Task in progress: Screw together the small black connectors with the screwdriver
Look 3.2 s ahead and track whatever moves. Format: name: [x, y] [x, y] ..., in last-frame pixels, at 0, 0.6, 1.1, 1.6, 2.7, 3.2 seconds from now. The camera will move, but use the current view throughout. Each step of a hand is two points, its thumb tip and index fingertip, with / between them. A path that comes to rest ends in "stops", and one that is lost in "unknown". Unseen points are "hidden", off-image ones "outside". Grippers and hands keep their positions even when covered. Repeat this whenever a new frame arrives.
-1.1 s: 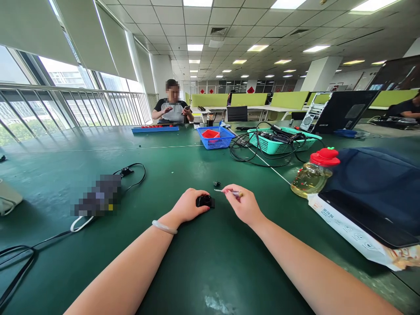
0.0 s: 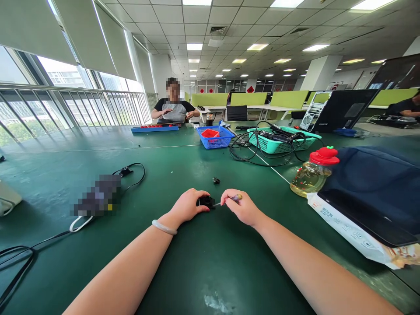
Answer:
small screwdriver with clear handle: [230, 199] [222, 206] [231, 196] [236, 184] [234, 190] [234, 190]
black connector housing: [206, 202] [206, 202] [209, 203] [208, 203] [208, 201] [199, 207]
left hand: [208, 209]/[209, 196] [211, 211]/[211, 198] [211, 209]/[212, 197] [198, 193]/[201, 185] [210, 204]/[214, 194] [202, 210]/[204, 206]
right hand: [225, 199]/[223, 206] [218, 203]/[216, 211] [225, 192]/[223, 202] [232, 180]/[230, 183] [241, 176]/[232, 188] [242, 177]/[234, 187]

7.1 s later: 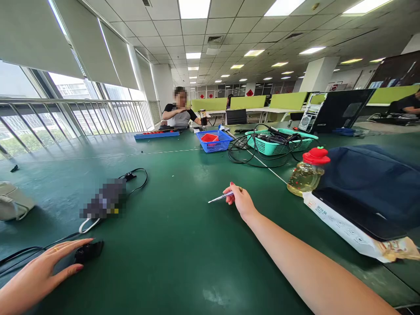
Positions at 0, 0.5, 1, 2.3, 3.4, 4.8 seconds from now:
small screwdriver with clear handle: [225, 196] [223, 190] [223, 196] [217, 216] stops
black connector housing: hidden [187, 205] [206, 197] stops
right hand: [229, 181]/[224, 194] [220, 194]/[219, 190] [218, 197]/[217, 197] [211, 215]/[213, 218] [212, 209]/[214, 214] [210, 211]/[212, 216]

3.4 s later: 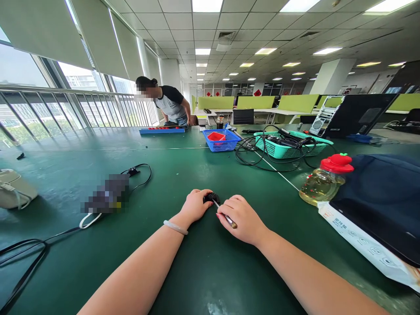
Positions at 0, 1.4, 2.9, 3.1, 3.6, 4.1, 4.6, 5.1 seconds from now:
small screwdriver with clear handle: [226, 216] [223, 218] [234, 205] [234, 200] [236, 195] stops
right hand: [219, 212]/[221, 218] [217, 215]/[219, 220] [226, 201]/[227, 208] [226, 199]/[228, 202] [232, 191]/[230, 192] [236, 188]/[236, 186] [234, 190]/[237, 181] [241, 184]/[242, 185]

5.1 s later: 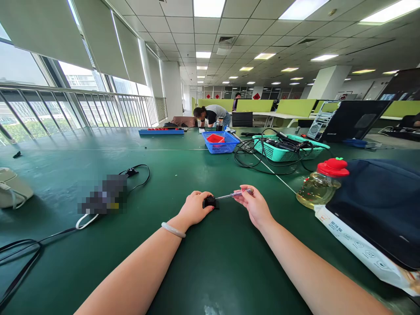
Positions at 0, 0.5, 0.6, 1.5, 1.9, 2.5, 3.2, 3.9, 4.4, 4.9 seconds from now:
small screwdriver with clear handle: [236, 194] [236, 195] [235, 195] [217, 204] [217, 204] [230, 196] [233, 195] [237, 198] [236, 199] [230, 202]
right hand: [240, 187]/[242, 188] [240, 188]/[242, 191] [239, 189]/[240, 191] [229, 213]/[221, 217] [228, 212]/[219, 216] [231, 198]/[226, 197] [234, 191]/[236, 193] [238, 193]/[237, 193] [238, 195]/[236, 191] [232, 201]/[228, 196]

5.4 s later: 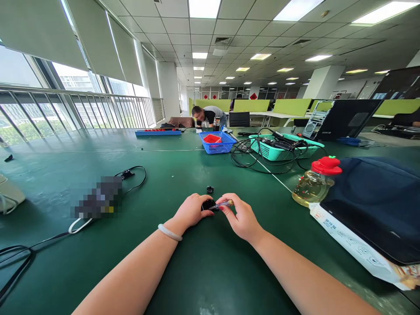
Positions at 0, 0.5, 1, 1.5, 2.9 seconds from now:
small screwdriver with clear handle: [222, 205] [228, 197] [232, 193] [237, 194] [233, 192]
black connector housing: [209, 206] [209, 205] [208, 202] [208, 204] [202, 199]
left hand: [213, 213]/[212, 200] [212, 211]/[212, 200] [208, 200]/[210, 191] [201, 197]/[202, 197] [206, 200]/[206, 195]
right hand: [223, 204]/[220, 202] [228, 196]/[226, 195] [234, 192]/[231, 190] [230, 192]/[229, 192] [239, 185]/[239, 186]

